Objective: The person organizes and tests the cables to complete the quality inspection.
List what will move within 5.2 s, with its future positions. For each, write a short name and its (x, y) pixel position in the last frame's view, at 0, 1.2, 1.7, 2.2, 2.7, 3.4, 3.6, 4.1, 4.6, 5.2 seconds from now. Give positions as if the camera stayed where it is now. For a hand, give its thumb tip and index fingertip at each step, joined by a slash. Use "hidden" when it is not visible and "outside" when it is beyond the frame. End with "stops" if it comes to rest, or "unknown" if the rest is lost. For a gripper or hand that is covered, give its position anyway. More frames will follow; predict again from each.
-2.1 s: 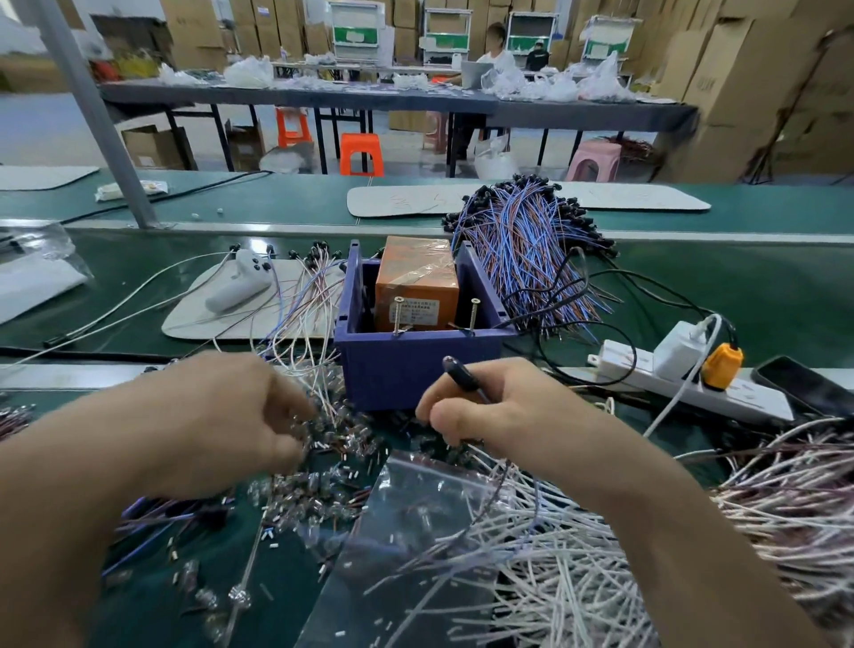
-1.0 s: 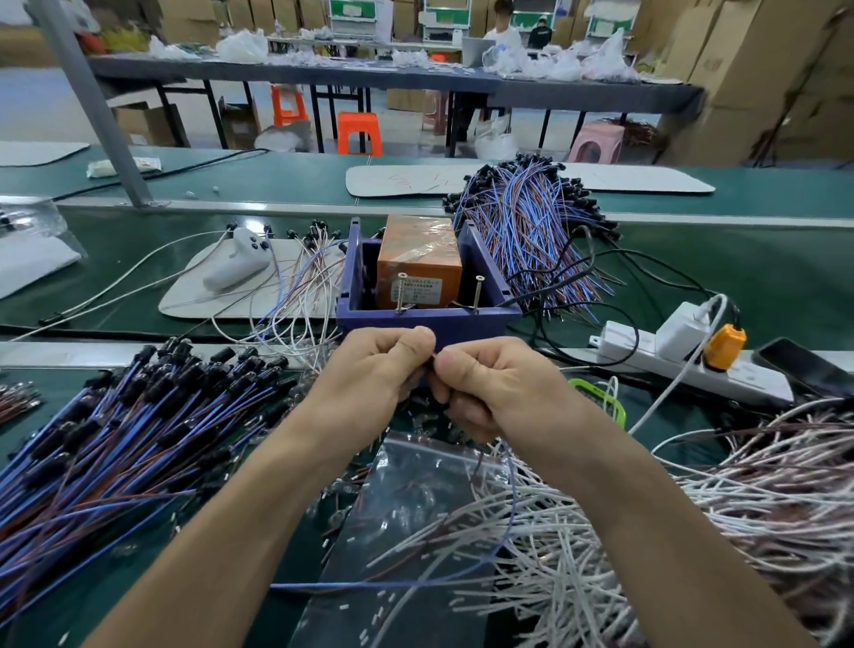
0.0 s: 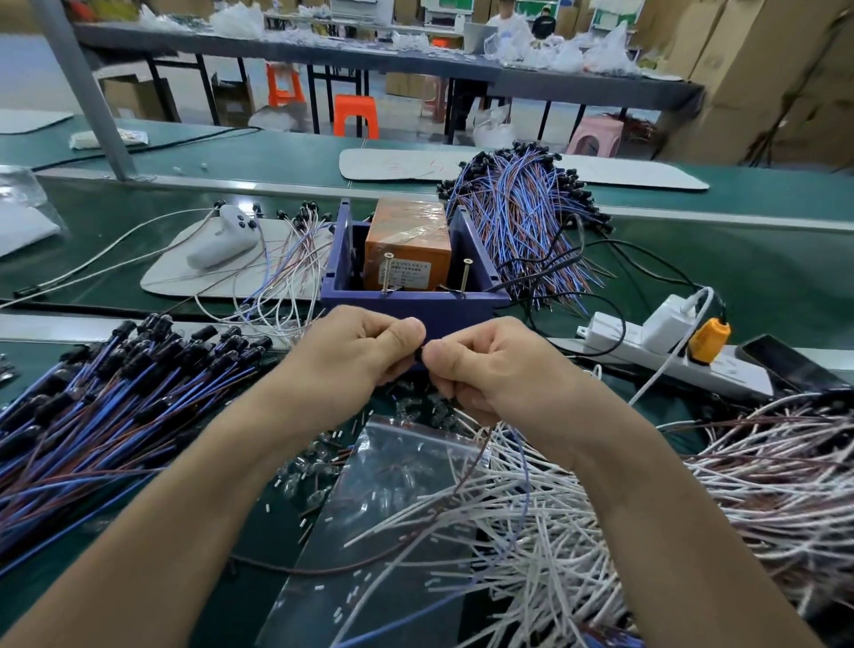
blue and brown cable with black socket: (518, 481) (543, 466) (509, 470) (525, 471) (575, 461) (514, 457) (491, 461) (484, 461) (474, 455) (455, 451)
small clear bulb: hidden hidden hidden hidden hidden hidden hidden hidden (369, 322) (432, 349)
left hand: (429, 317)/(395, 380) (442, 335)/(427, 384) (449, 299)/(442, 391) (445, 331)/(405, 381) (422, 339)/(389, 394) (269, 366)/(286, 366) (273, 377)/(288, 374) (271, 365)/(268, 356) (388, 334)/(374, 305) (438, 362)/(439, 329)
right hand: (421, 346)/(448, 398) (443, 371)/(478, 409) (438, 349)/(455, 394) (438, 359)/(471, 398) (490, 365)/(526, 399) (441, 334)/(466, 381) (423, 342)/(442, 387) (417, 347)/(432, 393) (417, 388)/(411, 384) (443, 388)/(420, 366)

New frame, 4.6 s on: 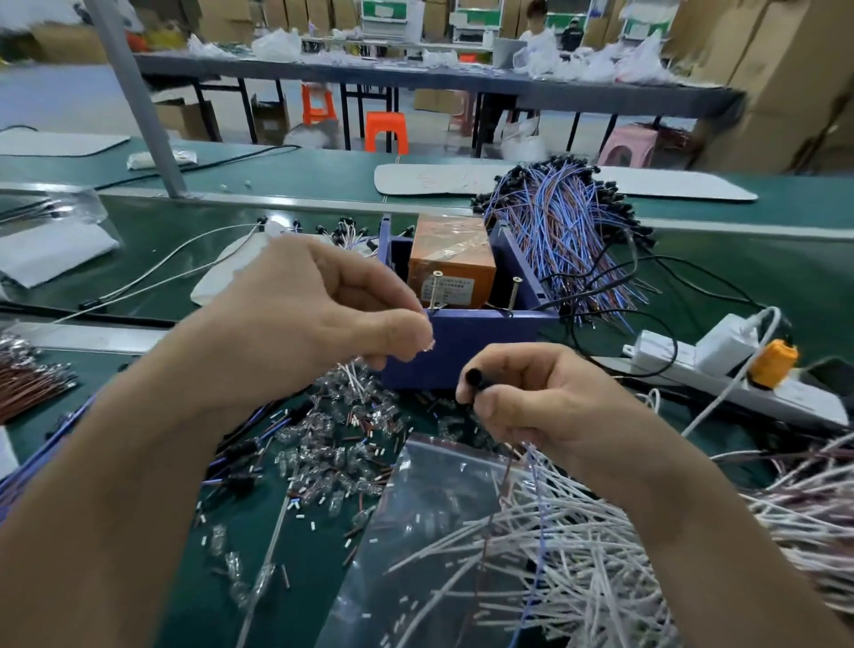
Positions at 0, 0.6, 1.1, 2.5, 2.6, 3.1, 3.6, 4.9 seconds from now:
blue and brown cable with black socket: (531, 484) (515, 481) (523, 478) (522, 505) (513, 489) (577, 402) (573, 413) (499, 467)
small clear bulb: (428, 345) (496, 375) (496, 369) hidden hidden (694, 259) (734, 255) (541, 305)
left hand: (450, 358)/(431, 326) (505, 390)/(501, 354) (512, 377)/(521, 340) (482, 400)/(459, 374) (496, 350)/(472, 337) (555, 453)/(569, 400) (538, 475)/(565, 465) (469, 326)/(440, 257)
right hand: (469, 410)/(462, 406) (501, 413)/(476, 390) (492, 412)/(473, 390) (451, 405)/(449, 418) (458, 364)/(450, 382) (675, 262)/(665, 278) (710, 261)/(693, 273) (479, 340)/(468, 382)

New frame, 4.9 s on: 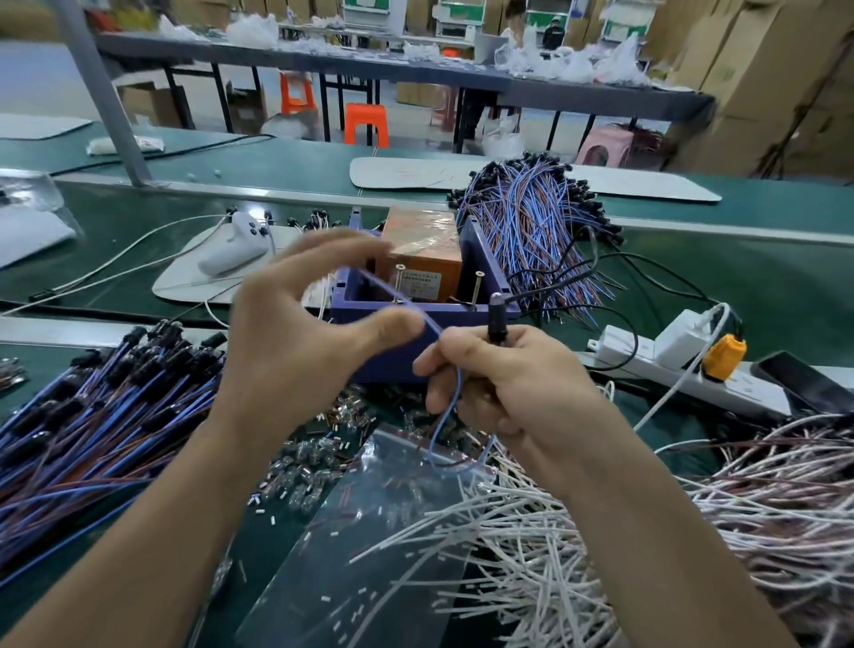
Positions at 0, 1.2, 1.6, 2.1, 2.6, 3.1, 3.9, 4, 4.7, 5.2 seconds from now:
blue and brown cable with black socket: (454, 457) (458, 464) (451, 488) (453, 481) (459, 481) (460, 479) (469, 530) (469, 531) (757, 555) outside
small clear bulb: (498, 298) (528, 289) (526, 311) (523, 311) (530, 306) (530, 311) (472, 321) (457, 327) hidden hidden
left hand: (424, 319)/(398, 249) (407, 336)/(417, 356) (389, 341)/(398, 368) (384, 334)/(398, 357) (394, 338)/(414, 348) (394, 339)/(411, 356) (358, 418)/(292, 429) (396, 432)/(355, 471) (571, 516)/(609, 525) outside
right hand: (439, 333)/(425, 374) (481, 321)/(476, 330) (480, 335)/(472, 349) (476, 333)/(468, 349) (480, 327)/(473, 345) (473, 327)/(470, 347) (433, 365)/(435, 386) (430, 358)/(423, 388) outside/(844, 462) outside

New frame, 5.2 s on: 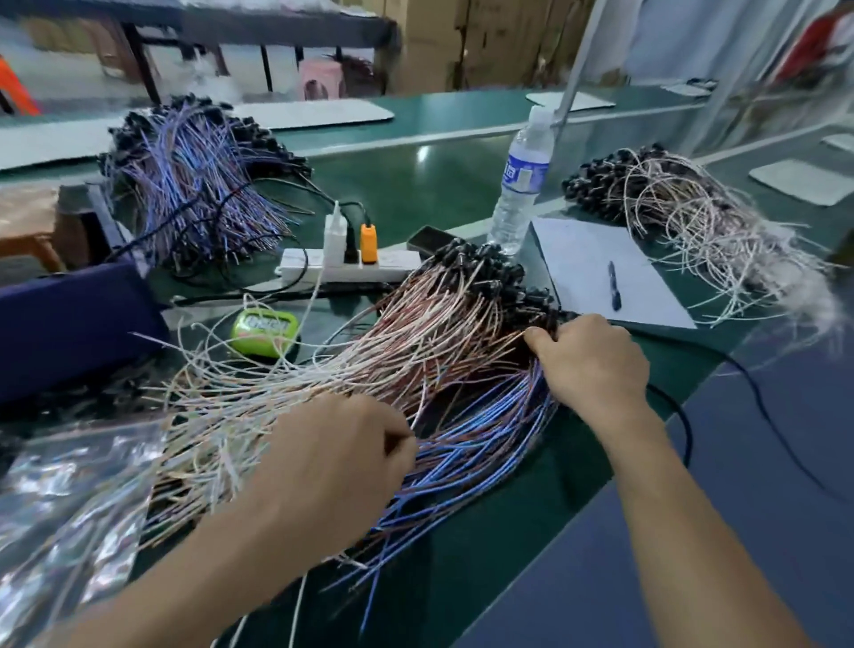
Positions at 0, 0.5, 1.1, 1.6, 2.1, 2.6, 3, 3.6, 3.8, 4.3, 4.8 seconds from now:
blue and brown cable with black socket: (474, 421) (446, 469) hidden hidden hidden hidden hidden hidden hidden hidden hidden
blue and brown cable with black socket: hidden hidden hidden hidden outside outside outside outside outside (73, 478) (18, 491)
left hand: (419, 420)/(406, 432) (405, 425)/(383, 424) outside outside outside outside outside outside outside outside outside
right hand: (528, 324)/(562, 365) (416, 351)/(444, 398) outside outside outside outside (65, 276)/(8, 288) (46, 240)/(30, 250) (54, 258)/outside outside outside

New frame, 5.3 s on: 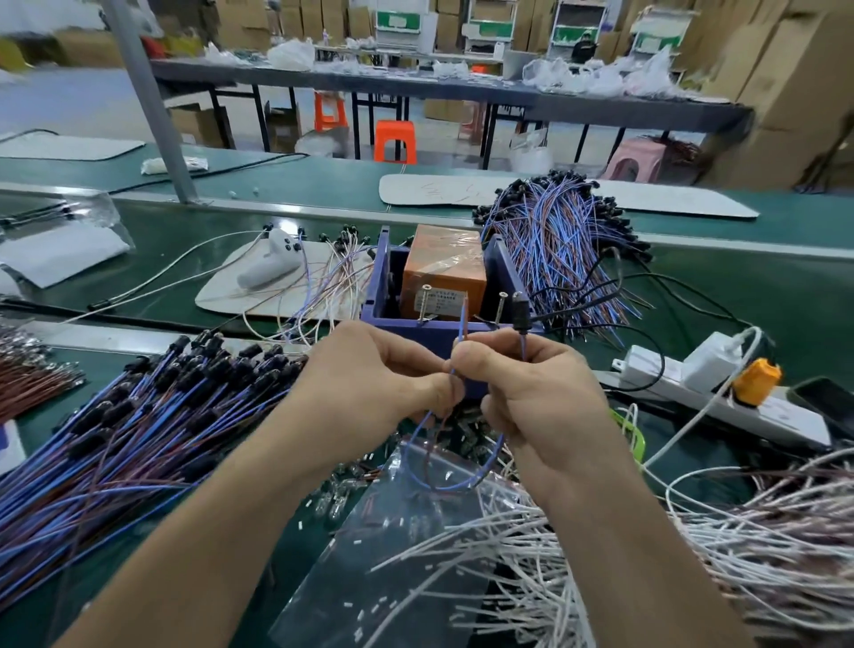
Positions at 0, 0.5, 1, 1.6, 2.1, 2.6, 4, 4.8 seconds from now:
blue and brown cable with black socket: (456, 486) (482, 484) (482, 485) (492, 484) (492, 484) (489, 485) (460, 524) (599, 505)
left hand: (473, 389)/(467, 382) (392, 369)/(402, 379) (400, 368)/(413, 377) (411, 366)/(425, 374) (415, 365)/(431, 370) (416, 365)/(433, 370) (444, 410)/(440, 403) (558, 490)/(560, 534)
right hand: (448, 358)/(460, 359) (517, 336)/(527, 350) (511, 344)/(521, 357) (512, 338)/(526, 354) (513, 340)/(525, 359) (506, 343)/(516, 359) (458, 351)/(447, 390) (742, 411)/(737, 427)

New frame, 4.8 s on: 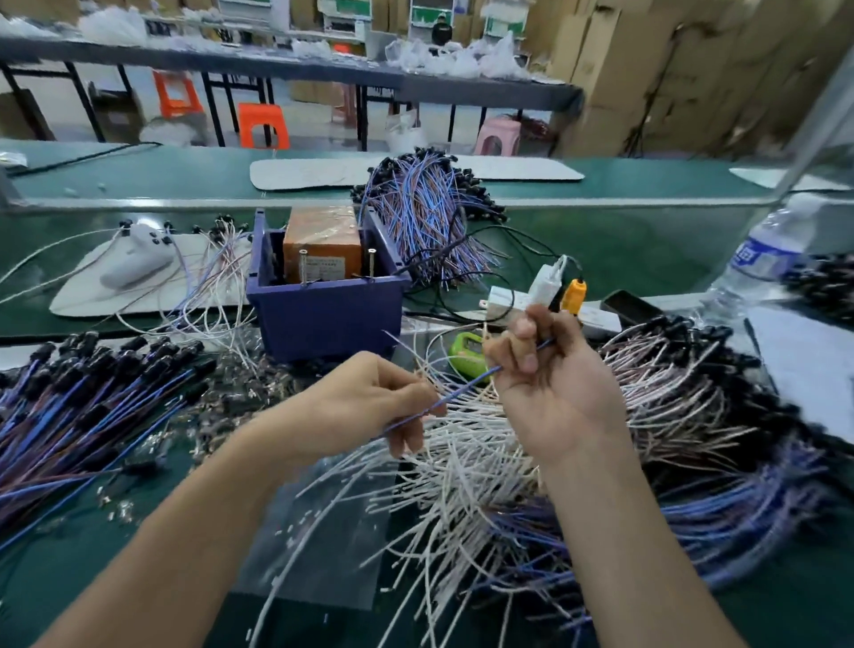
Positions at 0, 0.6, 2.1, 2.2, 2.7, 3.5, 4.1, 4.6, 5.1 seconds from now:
blue and brown cable with black socket: (460, 390) (672, 481) hidden hidden hidden hidden hidden hidden hidden
blue and brown cable with black socket: hidden hidden hidden hidden (123, 414) (255, 351) (311, 445) (301, 471) (302, 477)
left hand: (433, 390)/(439, 422) (587, 469)/(593, 482) (45, 436)/(68, 412) (60, 440)/(79, 422) (111, 428)/(109, 412) (138, 428)/(128, 407) (169, 377)/(164, 366) (254, 359)/(259, 355) (252, 345)/(266, 343)
right hand: (540, 303)/(530, 310) (772, 434)/(786, 495) (191, 429)/(146, 430) (178, 434)/(141, 445) (192, 351)/(185, 380) (404, 236)/(395, 239) (296, 332)/(298, 350) (248, 380)/(256, 370) (254, 381)/(266, 371)

